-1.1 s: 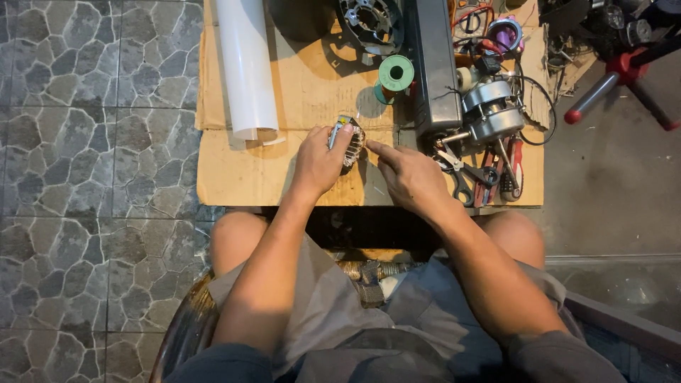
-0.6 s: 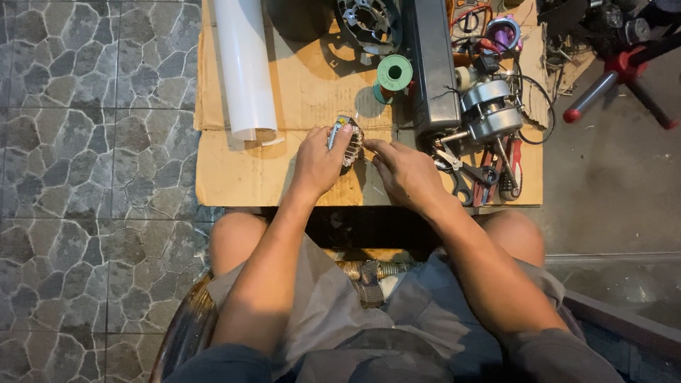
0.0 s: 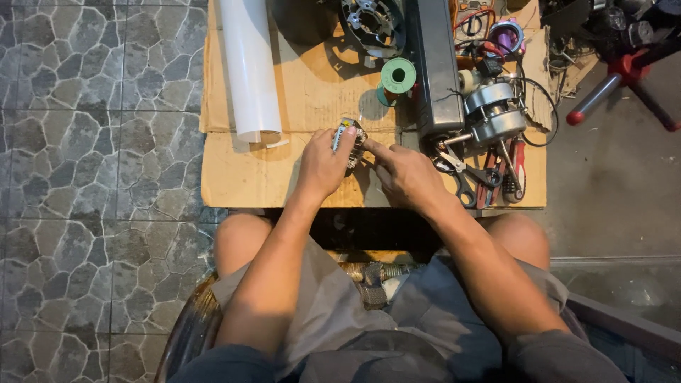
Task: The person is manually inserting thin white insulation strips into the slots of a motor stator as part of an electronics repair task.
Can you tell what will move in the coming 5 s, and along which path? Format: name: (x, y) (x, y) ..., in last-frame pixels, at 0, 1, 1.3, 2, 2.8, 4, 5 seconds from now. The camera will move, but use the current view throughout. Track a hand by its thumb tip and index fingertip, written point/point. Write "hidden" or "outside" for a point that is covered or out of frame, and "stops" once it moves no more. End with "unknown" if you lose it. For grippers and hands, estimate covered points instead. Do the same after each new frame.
small white insulation strip: hidden (371, 148) (393, 132) (379, 140) (379, 140) (379, 140) hidden
clear-handled screwdriver: hidden (396, 160) hidden hidden hidden (341, 86) (346, 84)
right hand: (381, 167)/(365, 146) (395, 172)/(377, 151) (411, 162)/(398, 146) (406, 163)/(400, 153) (413, 142)/(405, 122) (375, 67)/(364, 71) (372, 148)/(381, 146)

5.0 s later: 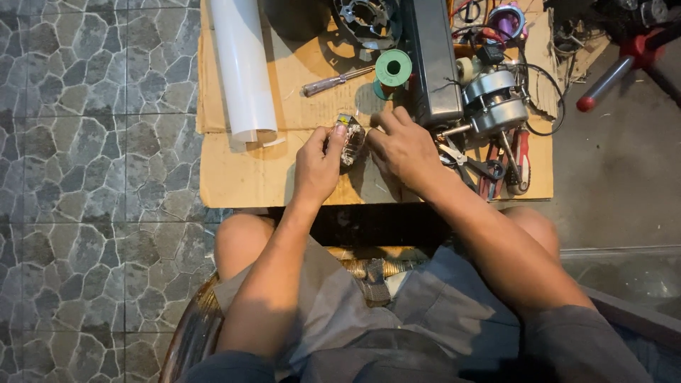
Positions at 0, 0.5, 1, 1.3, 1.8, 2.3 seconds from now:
small white insulation strip: hidden hidden (357, 132) (359, 131) (379, 125) (377, 126)
right hand: (370, 145)/(378, 142) (367, 156)/(368, 149) (363, 160)/(362, 151) (367, 153)/(373, 148) (375, 148)/(377, 145) (389, 136)/(380, 127)

